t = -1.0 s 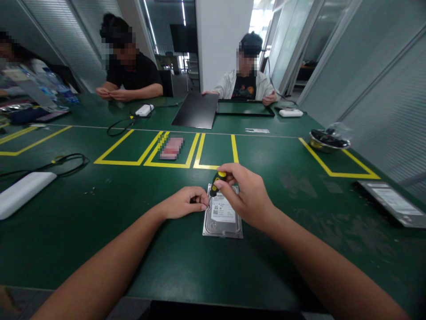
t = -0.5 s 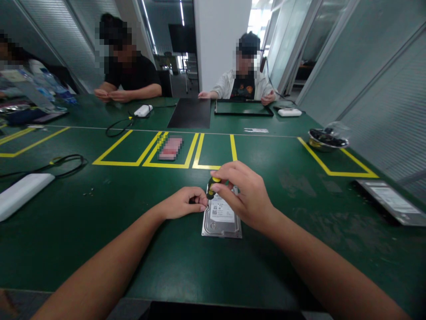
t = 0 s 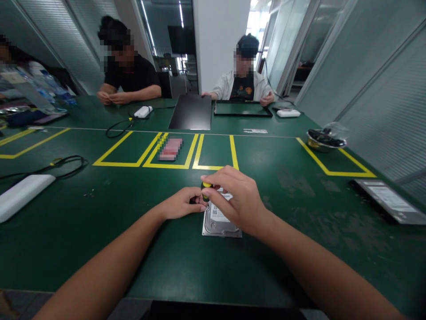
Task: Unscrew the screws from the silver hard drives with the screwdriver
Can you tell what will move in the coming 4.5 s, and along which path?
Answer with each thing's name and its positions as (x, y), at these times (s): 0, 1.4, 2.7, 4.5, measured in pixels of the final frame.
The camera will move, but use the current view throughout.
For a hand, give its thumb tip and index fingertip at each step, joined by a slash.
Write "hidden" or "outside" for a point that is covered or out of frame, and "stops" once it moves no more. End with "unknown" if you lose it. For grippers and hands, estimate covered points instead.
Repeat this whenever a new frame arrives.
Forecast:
right hand: (207, 191)/(201, 182) (216, 187)/(206, 185) (214, 188)/(206, 182) (214, 193)/(203, 182)

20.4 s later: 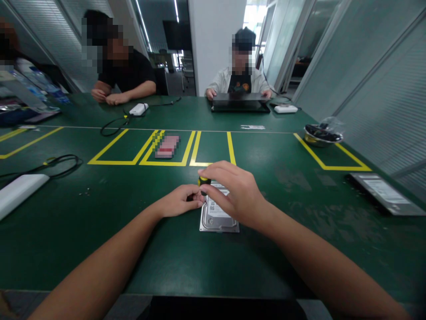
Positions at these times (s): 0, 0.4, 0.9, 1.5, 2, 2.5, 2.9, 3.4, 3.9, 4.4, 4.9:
black and yellow screwdriver: (204, 185) (204, 185) (205, 184) (212, 177) (218, 174) (233, 158) (243, 167) (252, 176) (256, 182) (262, 190) (262, 190)
right hand: (206, 186)/(198, 178) (203, 190)/(199, 176) (206, 189)/(199, 175) (211, 181)/(207, 163) (216, 175)/(213, 160) (235, 161)/(232, 157) (242, 170)/(236, 168) (253, 193)/(250, 186) (252, 200)/(254, 192) (240, 196)/(241, 181) (229, 243)/(224, 199)

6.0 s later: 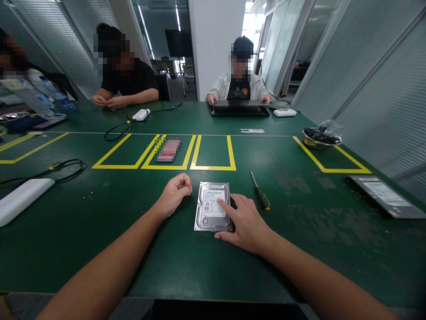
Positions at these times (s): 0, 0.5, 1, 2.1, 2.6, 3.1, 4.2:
left hand: (192, 191)/(189, 187) (188, 186)/(186, 185) (167, 178)/(164, 172) (102, 202)/(91, 199) unknown

